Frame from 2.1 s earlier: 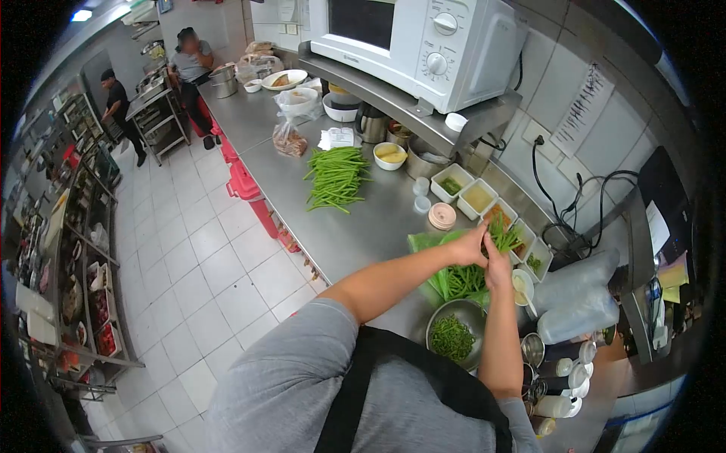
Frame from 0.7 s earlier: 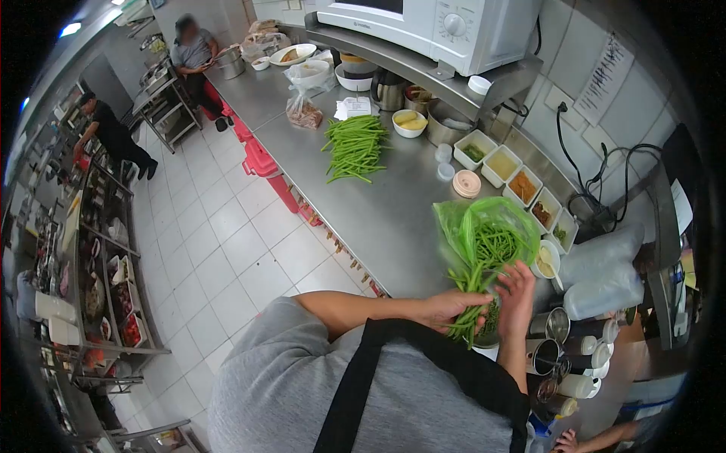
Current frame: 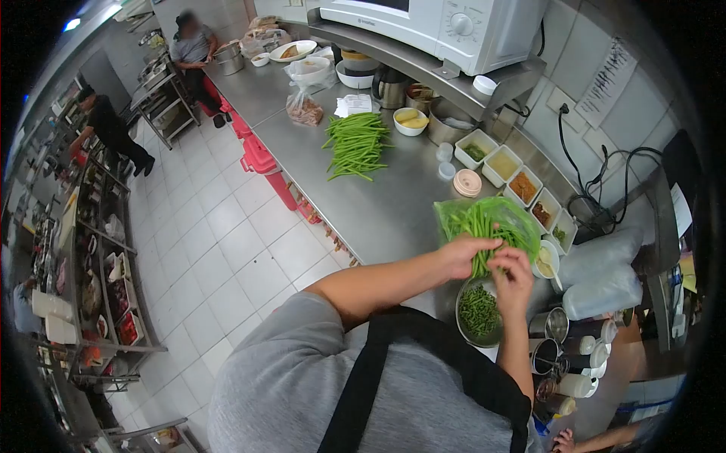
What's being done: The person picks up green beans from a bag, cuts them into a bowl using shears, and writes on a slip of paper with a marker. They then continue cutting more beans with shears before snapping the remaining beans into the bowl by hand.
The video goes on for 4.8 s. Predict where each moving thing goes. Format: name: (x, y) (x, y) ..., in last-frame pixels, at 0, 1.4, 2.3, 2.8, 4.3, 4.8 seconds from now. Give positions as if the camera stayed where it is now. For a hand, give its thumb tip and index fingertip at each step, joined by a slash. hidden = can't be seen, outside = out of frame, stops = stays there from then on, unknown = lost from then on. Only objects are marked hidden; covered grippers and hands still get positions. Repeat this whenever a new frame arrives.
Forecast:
bunch of green beans: (480, 242) (486, 287) (473, 302) (505, 270) (483, 272) (398, 210)
left hand: (494, 237)/(496, 227) (497, 294)/(504, 290) (490, 308)/(495, 300) (512, 293)/(515, 278) (486, 288)/(487, 268) (419, 216)/(413, 212)
right hand: (492, 268)/(493, 261) (526, 233)/(515, 214) (549, 247)/(544, 238) (523, 291)/(534, 282) (506, 306)/(509, 305) (507, 306)/(521, 292)

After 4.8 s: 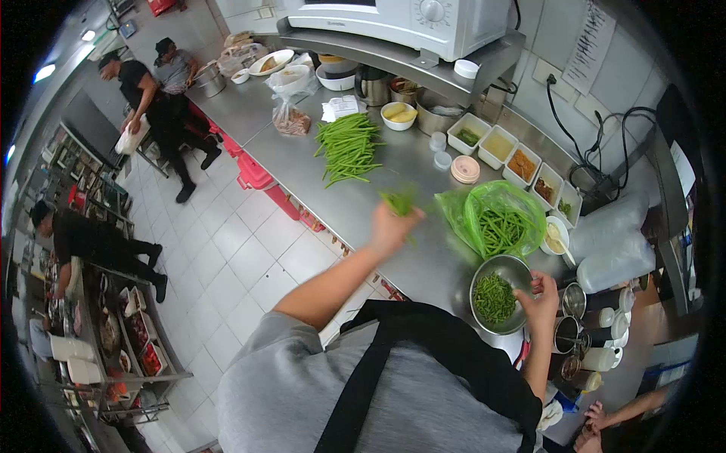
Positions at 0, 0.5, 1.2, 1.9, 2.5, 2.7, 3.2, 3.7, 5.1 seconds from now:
bunch of green beans: (398, 210) (341, 118) (483, 307) (534, 295) (540, 270) (507, 311) (510, 314) (498, 311) (479, 287)
left hand: (420, 213)/(413, 209) (350, 125)/(339, 118) (495, 321)/(502, 317) (533, 302)/(545, 283) (535, 294)/(544, 266) (513, 329)/(519, 322) (516, 324)/(525, 320) (513, 323)/(518, 318) (499, 302)/(496, 297)
right hand: (521, 290)/(533, 274) (524, 286)/(532, 275) (505, 270)/(479, 260) (531, 283)/(520, 265) (537, 283)/(523, 262) (554, 292)/(530, 268) (554, 285)/(545, 260) (545, 273)/(530, 262) (558, 296)/(558, 291)

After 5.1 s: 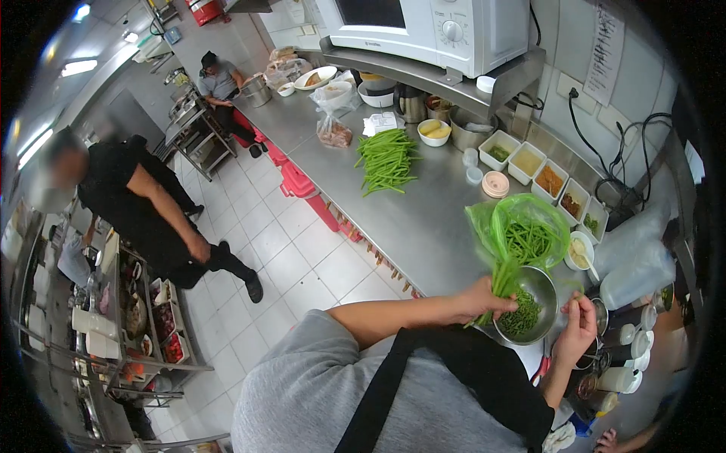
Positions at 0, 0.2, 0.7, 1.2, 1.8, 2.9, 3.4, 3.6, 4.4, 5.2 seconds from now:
bunch of green beans: (498, 290) (494, 275) (517, 295) (490, 262) (482, 261) (489, 269) (515, 271) (531, 262) (554, 295) (552, 292)
left hand: (517, 306)/(514, 301) (516, 289)/(513, 287) (513, 313)/(516, 301) (511, 270)/(507, 270) (498, 270)/(491, 272) (500, 273)/(505, 280) (533, 271)/(535, 264) (548, 272)/(547, 253) (556, 306)/(563, 279) (558, 307)/(561, 285)
right hand: (575, 303)/(576, 298) (557, 309)/(560, 305) (523, 320)/(527, 316) (534, 309)/(538, 293) (522, 287)/(519, 289) (518, 222)/(500, 212) (557, 270)/(536, 254) (545, 278)/(530, 263) (550, 293)/(543, 277) (553, 294)/(547, 278)

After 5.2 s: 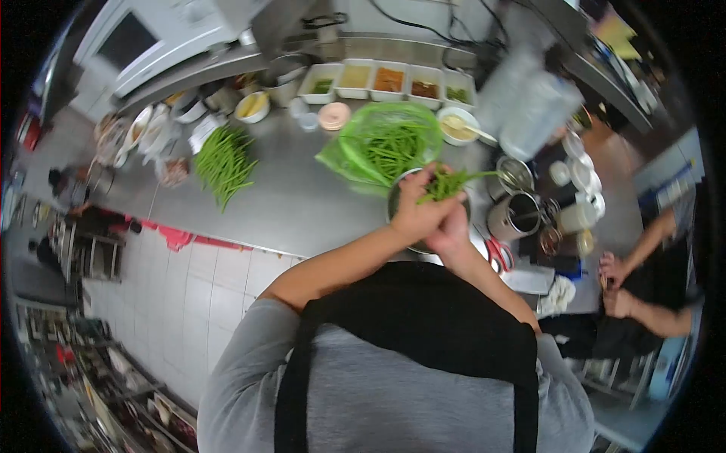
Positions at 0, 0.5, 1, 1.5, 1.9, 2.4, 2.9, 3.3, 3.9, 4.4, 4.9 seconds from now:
bunch of green beans: (445, 186) (430, 184) (442, 196) (448, 195) (448, 204) (445, 194) (443, 193) (431, 234) (412, 230) (418, 251) (397, 229)
left hand: (460, 197)/(449, 174) (448, 194)/(440, 180) (466, 198)/(452, 184) (462, 199)/(445, 179) (456, 213)/(449, 190) (459, 206)/(450, 183) (457, 198)/(453, 185) (445, 226)/(450, 221) (423, 249)/(428, 211) (430, 267)/(438, 250) (413, 231)/(413, 226)
right hand: (448, 186)/(430, 176) (445, 187)/(427, 178) (461, 180)/(431, 176) (454, 184)/(429, 173) (454, 189)/(432, 181) (456, 183)/(432, 175) (469, 185)/(435, 175) (452, 181)/(415, 181) (409, 203)/(416, 195) (485, 210)/(434, 207) (503, 274)/(506, 265)

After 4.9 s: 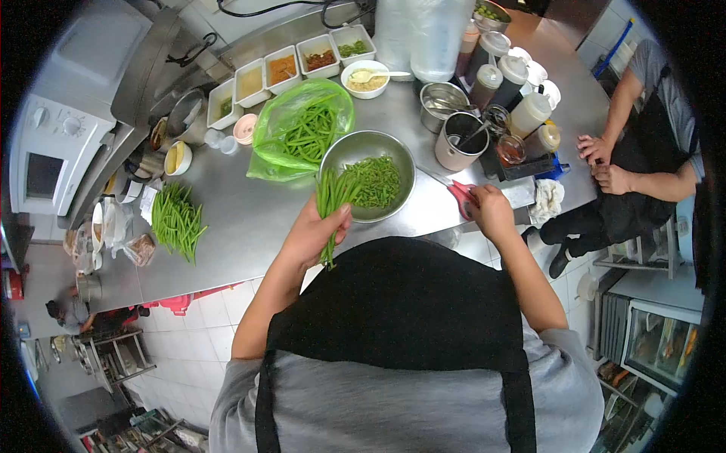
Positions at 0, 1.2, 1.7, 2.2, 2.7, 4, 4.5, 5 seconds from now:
bunch of green beans: (331, 213) (337, 194) (333, 194) (336, 191) (348, 194) stops
red-handled shears: (456, 190) (409, 210) (423, 207) (409, 213) (404, 204) (425, 212) (413, 221) (420, 216)
left hand: (347, 207)/(347, 201) (350, 187)/(348, 186) (348, 185)/(348, 186) (353, 186)/(353, 187) (364, 193)/(361, 193) (365, 203)/(365, 205) (368, 206)/(363, 202) (367, 203)/(359, 198)
right hand: (474, 203)/(474, 193) (420, 229)/(424, 227) (439, 230)/(442, 226) (424, 238)/(429, 232) (413, 227)/(422, 226) (440, 234)/(446, 231) (436, 242)/(441, 237) (444, 238)/(447, 233)

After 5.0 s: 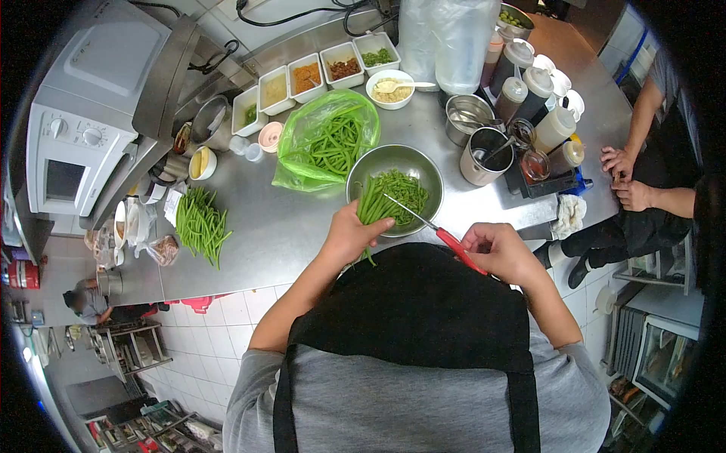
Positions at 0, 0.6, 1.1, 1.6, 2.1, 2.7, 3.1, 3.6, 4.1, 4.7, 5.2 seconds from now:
bunch of green beans: (371, 213) (374, 207) (381, 211) (370, 219) (380, 226) (384, 226) (367, 210) (340, 202) (388, 246) (398, 191) (400, 179)
red-handled shears: (442, 234) (439, 236) (433, 226) (449, 227) (437, 228) (444, 229) (498, 220) (464, 207) stops
left hand: (392, 220)/(383, 214) (385, 213)/(371, 194) (390, 219)/(377, 198) (386, 232)/(384, 227) (393, 241)/(390, 238) (389, 246)/(383, 242) (373, 230)/(374, 215) (364, 202)/(362, 190) (403, 233)/(408, 222) (405, 191)/(401, 177) (407, 185)/(391, 152)
right hand: (465, 259)/(468, 253) (455, 261)/(462, 257) (440, 247)/(452, 248) (462, 244)/(464, 247) (449, 247)/(454, 247) (463, 249)/(464, 244) (511, 240)/(517, 231) (475, 202)/(475, 197) (366, 205)/(346, 209) (398, 169)/(377, 170) (402, 170)/(386, 168)

